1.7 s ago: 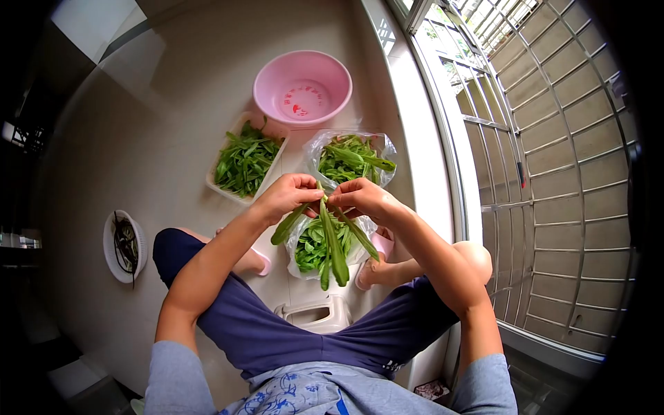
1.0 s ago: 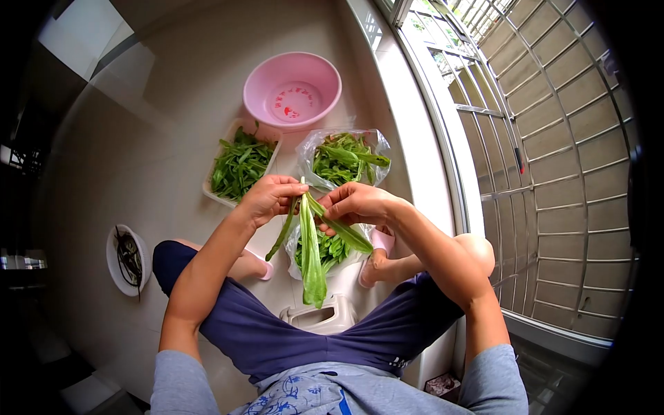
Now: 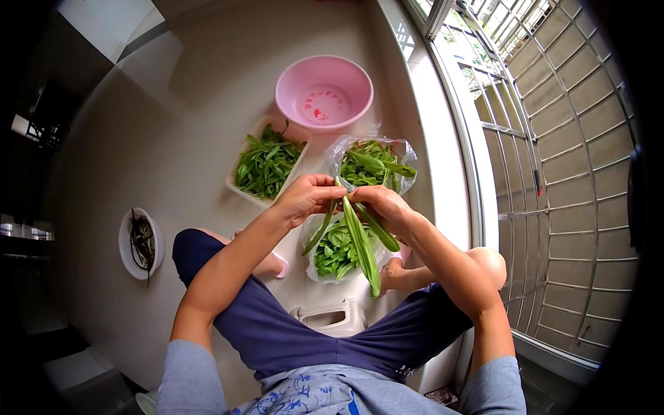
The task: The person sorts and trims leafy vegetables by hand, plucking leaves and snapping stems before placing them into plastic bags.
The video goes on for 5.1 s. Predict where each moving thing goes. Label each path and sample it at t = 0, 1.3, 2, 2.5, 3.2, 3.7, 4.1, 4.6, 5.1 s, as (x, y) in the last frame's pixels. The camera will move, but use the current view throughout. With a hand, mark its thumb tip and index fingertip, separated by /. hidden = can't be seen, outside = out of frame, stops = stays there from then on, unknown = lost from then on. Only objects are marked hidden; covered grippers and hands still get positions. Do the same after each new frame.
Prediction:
long-leaved green lettuce stalk: (355, 230) (339, 236) (344, 227) (341, 229) (352, 230) (355, 227) (356, 221) (360, 223) (362, 221)
left hand: (343, 190)/(343, 190) (335, 193)/(331, 196) (327, 182)/(326, 184) (324, 181)/(326, 183) (327, 184)/(332, 186) (321, 179)/(328, 178) (331, 186)/(334, 181) (331, 196)/(334, 193) (330, 211)/(335, 199)
right hand: (352, 197)/(350, 205) (345, 206)/(343, 213) (353, 184)/(348, 194) (339, 205)/(340, 210) (343, 204)/(337, 211) (345, 186)/(342, 197) (343, 195)/(348, 204) (344, 201)/(339, 210) (350, 207)/(349, 218)

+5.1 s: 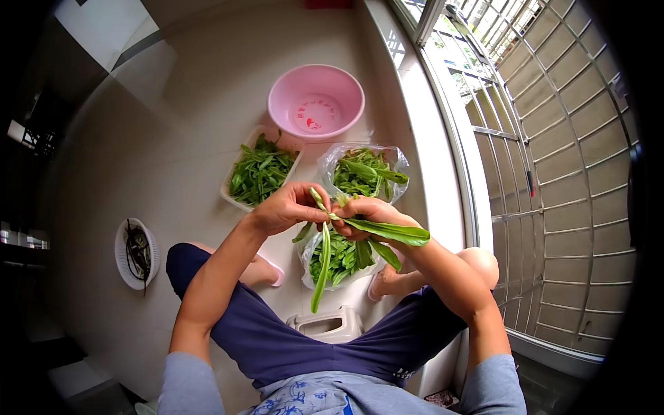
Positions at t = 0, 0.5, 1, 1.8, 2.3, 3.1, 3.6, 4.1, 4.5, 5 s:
long-leaved green lettuce stalk: (355, 228) (348, 226) (349, 228) (362, 214) (435, 182) (301, 223) hidden hidden hidden hidden
single long green leaf: hidden hidden hidden hidden hidden hidden hidden (385, 188) (376, 173) (347, 209)
left hand: (323, 219)/(328, 208) (319, 195)/(317, 192) (320, 200)/(321, 197) (320, 189)/(322, 183) (334, 132)/(343, 140) (200, 143)/(205, 137) (177, 158)/(184, 150) (228, 146)/(236, 139) (283, 155)/(291, 147) (313, 217)/(324, 223)
right hand: (343, 214)/(342, 225) (333, 206)/(335, 207) (330, 212)/(332, 220) (351, 178)/(344, 186) (436, 143)/(425, 146) (287, 204)/(291, 197) (292, 180)/(289, 171) (377, 188)/(378, 187) (383, 169)/(381, 167) (384, 203)/(378, 203)

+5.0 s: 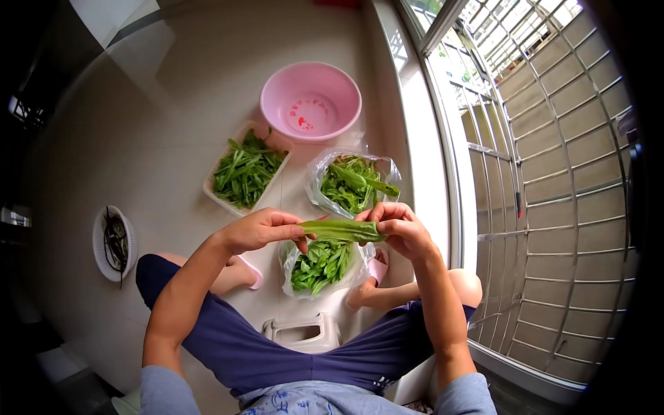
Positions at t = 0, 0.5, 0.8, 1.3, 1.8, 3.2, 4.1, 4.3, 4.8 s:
single long green leaf: (340, 229) (330, 228) (322, 228) (322, 228) (340, 220) (326, 214) (272, 173) hidden hidden
left hand: (303, 235)/(313, 241) (292, 220)/(297, 231) (289, 219)/(292, 231) (288, 222)/(291, 230) (289, 224)/(301, 216) (313, 217)/(320, 211) (188, 125)/(188, 127) (157, 146)/(158, 141) (204, 150)/(202, 135)
right hand: (380, 226)/(373, 226) (375, 211)/(357, 217) (367, 221)/(352, 227) (354, 238)/(350, 237) (384, 225)/(384, 217) (336, 215)/(335, 210) (296, 172)/(293, 166) (275, 189)/(276, 173) (340, 254)/(335, 250)

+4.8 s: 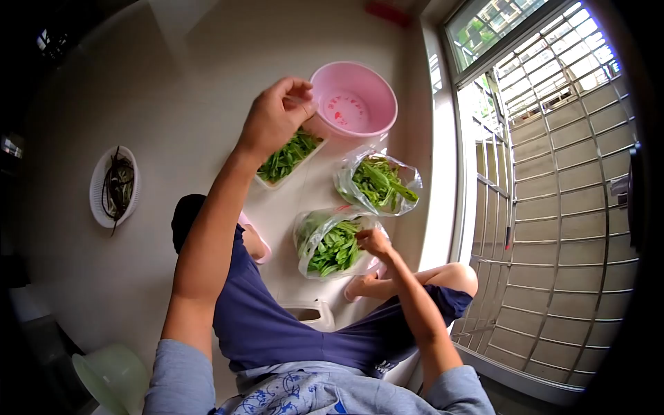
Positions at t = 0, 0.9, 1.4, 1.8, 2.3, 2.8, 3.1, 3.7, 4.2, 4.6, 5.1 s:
leafy green lettuce stalk: hidden hidden (354, 238) (358, 234) (383, 225) (385, 223) (372, 221) (381, 214) stops
left hand: (313, 105)/(309, 91) (334, 137)/(343, 107) (352, 152)/(360, 125) (380, 225)/(385, 205) (395, 199)/(396, 187) (389, 184)/(390, 183) (382, 182)/(386, 183) (383, 186)/(379, 177) (389, 190)/(390, 181) (386, 187)/(386, 178) (390, 191)/(383, 186)
right hand: (361, 241)/(355, 237) (355, 235)/(354, 230) (367, 235)/(366, 234) (396, 220)/(395, 213) (414, 202)/(405, 192) (402, 200)/(397, 203) (389, 219)/(388, 220) (395, 205)/(386, 202) (398, 207)/(392, 202) (394, 204)/(393, 203) (388, 209)/(383, 212)

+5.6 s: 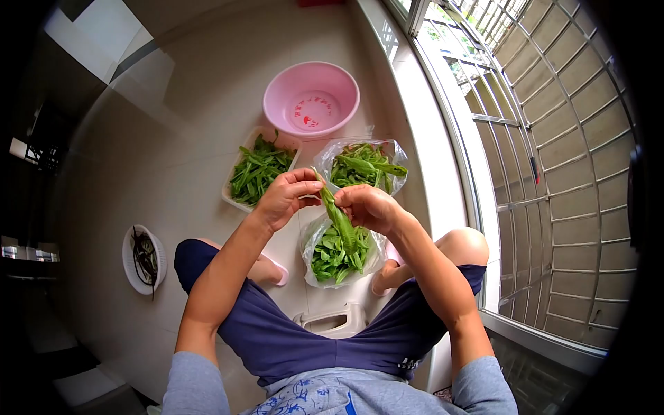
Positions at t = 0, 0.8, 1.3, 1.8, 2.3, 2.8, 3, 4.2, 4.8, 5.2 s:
leafy green lettuce stalk: (338, 216) (324, 214) (329, 218) (332, 213) (321, 213) (326, 215) (322, 211) (372, 193) (393, 163) (272, 170)
left hand: (320, 184)/(322, 182) (312, 178)/(310, 178) (318, 182)/(319, 182) (320, 185)/(321, 185) (319, 187)/(321, 190) (317, 178)/(320, 181) (312, 171)/(317, 175) (318, 164)/(325, 163) (291, 133)/(291, 127) (173, 160)/(176, 153)
right hand: (339, 199)/(337, 204) (334, 200)/(331, 202) (329, 204)/(332, 199) (336, 197)/(336, 204) (344, 192)/(339, 195) (329, 200)/(332, 206) (333, 202)/(332, 205) (374, 168)/(369, 171) (384, 150)/(378, 154) (262, 155)/(264, 160)

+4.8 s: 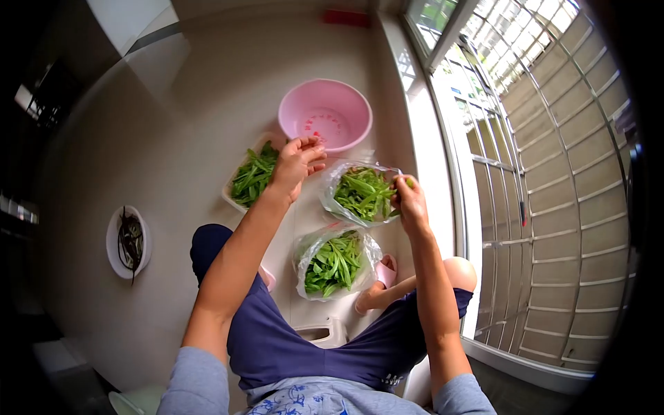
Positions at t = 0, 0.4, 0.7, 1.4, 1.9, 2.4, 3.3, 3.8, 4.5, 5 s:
leafy green lettuce stalk: (403, 191) (281, 178) hidden hidden hidden hidden hidden hidden hidden hidden
green lettuce stalk with splayed leaves: hidden hidden hidden (343, 258) (358, 263) (357, 258) (354, 256) (349, 256) (333, 225) (331, 221)
left hand: (319, 147)/(318, 141) (196, 147)/(199, 142) (193, 148)/(196, 142) (249, 155)/(255, 149) (317, 222)/(322, 213) (330, 242)/(336, 236) (333, 243)/(334, 241) (332, 239)/(333, 237) (325, 225)/(333, 224) (326, 236)/(336, 240)
right hand: (396, 177)/(391, 181) (275, 162)/(275, 166) (295, 170)/(293, 170) (343, 255)/(346, 250) (365, 259)/(366, 258) (360, 249)/(358, 247) (345, 249)/(341, 252) (345, 244)/(342, 250) (344, 230)/(338, 233) (341, 236)/(332, 233)

